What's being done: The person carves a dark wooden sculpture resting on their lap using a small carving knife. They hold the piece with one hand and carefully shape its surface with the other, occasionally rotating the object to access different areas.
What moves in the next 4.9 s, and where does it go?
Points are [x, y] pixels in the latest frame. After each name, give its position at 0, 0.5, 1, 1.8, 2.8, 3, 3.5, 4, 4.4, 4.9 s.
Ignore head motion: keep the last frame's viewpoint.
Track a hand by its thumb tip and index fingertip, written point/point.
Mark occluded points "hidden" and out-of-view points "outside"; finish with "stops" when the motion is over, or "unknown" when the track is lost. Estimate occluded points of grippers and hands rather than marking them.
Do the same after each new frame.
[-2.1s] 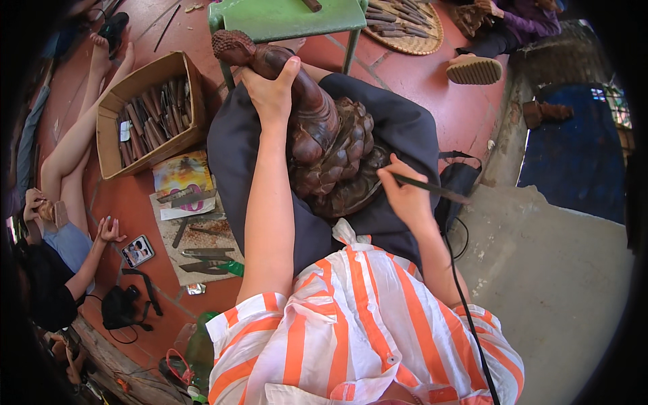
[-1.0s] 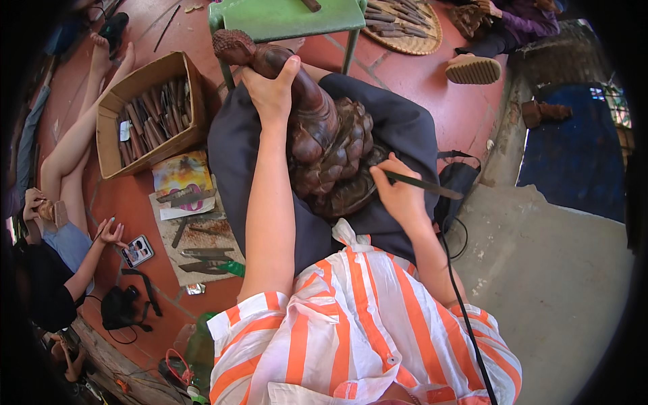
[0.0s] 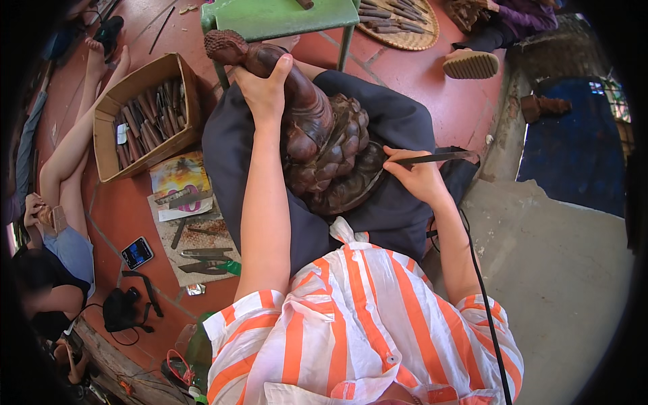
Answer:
thin flat metal carving knife: [429, 158] [422, 168] [431, 164] [415, 183] [430, 173] [444, 168] [415, 153] [420, 149] [424, 147] [416, 151]
right hand: [386, 165]/[387, 161] [383, 169]/[384, 163] [385, 168]/[385, 163] [379, 173]/[381, 167] [387, 165]/[386, 159] [404, 159]/[400, 155] [377, 166]/[383, 163] stops

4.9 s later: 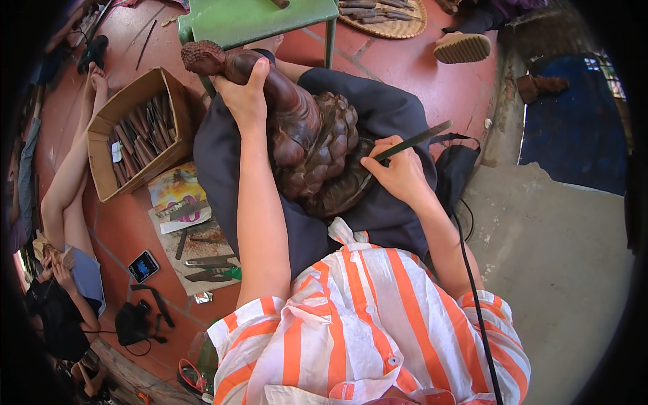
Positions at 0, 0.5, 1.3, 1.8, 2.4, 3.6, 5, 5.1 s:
dark wooden Buddha statue: [305, 133] [304, 131] [304, 133] [305, 122] [300, 120] stops
left hand: [264, 60]/[226, 62] [264, 60]/[227, 63] [265, 61]/[232, 62] [276, 60]/[237, 64] stops

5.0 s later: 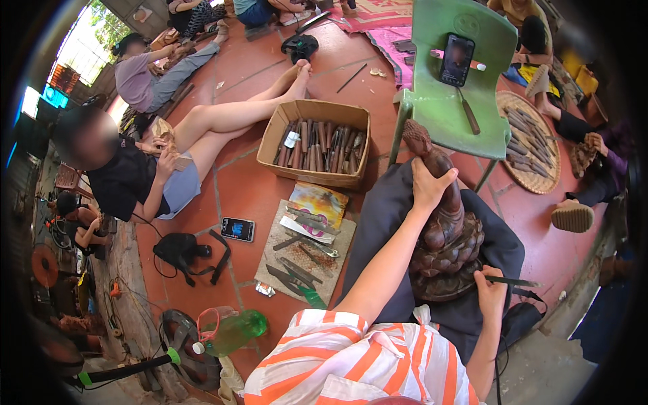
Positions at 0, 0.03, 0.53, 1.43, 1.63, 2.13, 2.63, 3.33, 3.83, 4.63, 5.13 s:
thin flat metal carving knife: [507, 280] [503, 280] [506, 283] [508, 290] [517, 302] [501, 279] [509, 275] [511, 273] [510, 274] [519, 270] [511, 270]
right hand: [477, 274]/[480, 274] [475, 274]/[478, 274] [471, 274]/[475, 275] [475, 277]/[477, 277] [490, 282]/[490, 280] [470, 274]/[473, 276] [475, 273]/[479, 276] stops

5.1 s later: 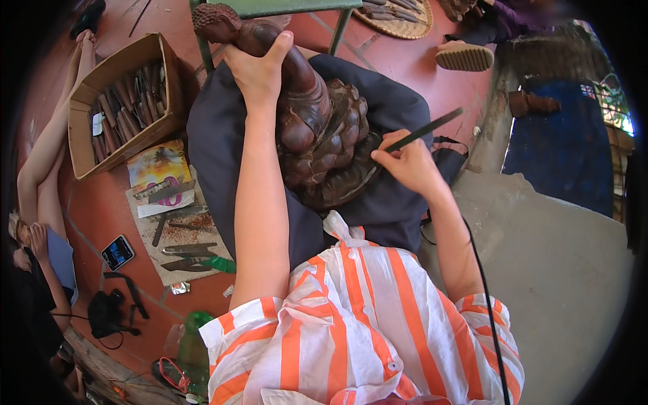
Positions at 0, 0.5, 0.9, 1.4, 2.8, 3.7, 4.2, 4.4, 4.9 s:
dark wooden Buddha statue: [314, 116] [314, 117] [313, 118] [313, 116] [309, 119] [303, 118] [294, 113] stops
thin flat metal carving knife: [421, 132] [426, 120] [415, 115] [411, 107] [417, 119] [437, 188] [425, 201] [437, 196] [428, 182]
left hand: [290, 34]/[245, 34] [291, 34]/[242, 36] [291, 34]/[242, 35] [290, 34]/[243, 34] [282, 38]/[237, 36] [273, 38]/[238, 36] [269, 36]/[237, 30] [266, 37]/[238, 31] [263, 39]/[227, 31]
right hand: [380, 149]/[386, 148] [384, 146]/[388, 142] [381, 149]/[385, 146] [380, 147]/[385, 144] [379, 152]/[382, 147] [411, 173]/[402, 173] [379, 195]/[377, 190] [400, 178]/[396, 173] [382, 172]/[383, 168]

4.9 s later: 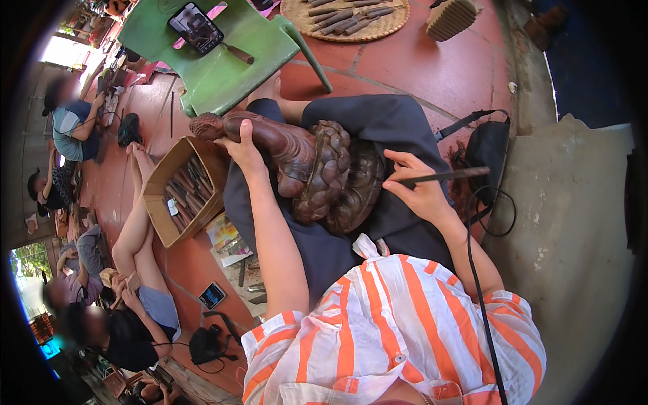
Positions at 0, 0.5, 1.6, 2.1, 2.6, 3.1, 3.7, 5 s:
dark wooden Buddha statue: [301, 161] [301, 161] [302, 154] [303, 153] [301, 156] [294, 165] [296, 169] [299, 176]
thin flat metal carving knife: [440, 176] [417, 151] [427, 137] [430, 139] [431, 137] [419, 139] [433, 161] [418, 177]
left hand: [245, 119]/[226, 120] [246, 118]/[233, 119] [264, 114]/[236, 123] [294, 122]/[239, 140] [289, 128]/[236, 136] [281, 145]/[240, 134] [275, 150]/[235, 137] [274, 146]/[233, 136]
right hand: [387, 184]/[389, 180] [382, 177]/[381, 171] [391, 151]/[388, 152] [388, 150]/[387, 152] [386, 152]/[384, 152] [382, 152]/[379, 152] [381, 169]/[381, 162] [375, 215]/[370, 206]

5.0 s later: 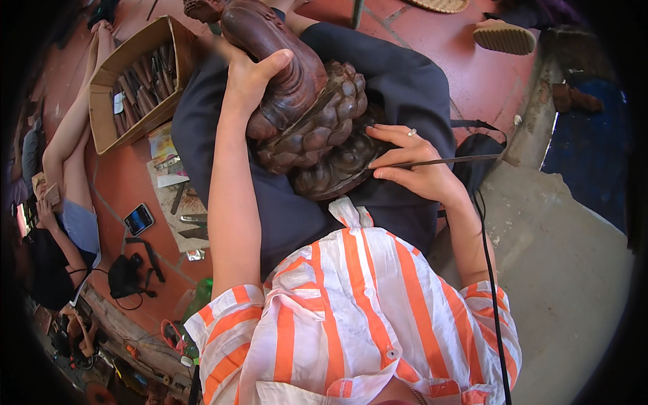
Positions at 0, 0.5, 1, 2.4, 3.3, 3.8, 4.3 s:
thin flat metal carving knife: [440, 161] [428, 163] [435, 147] [424, 160] [418, 154] [423, 142] [425, 158]

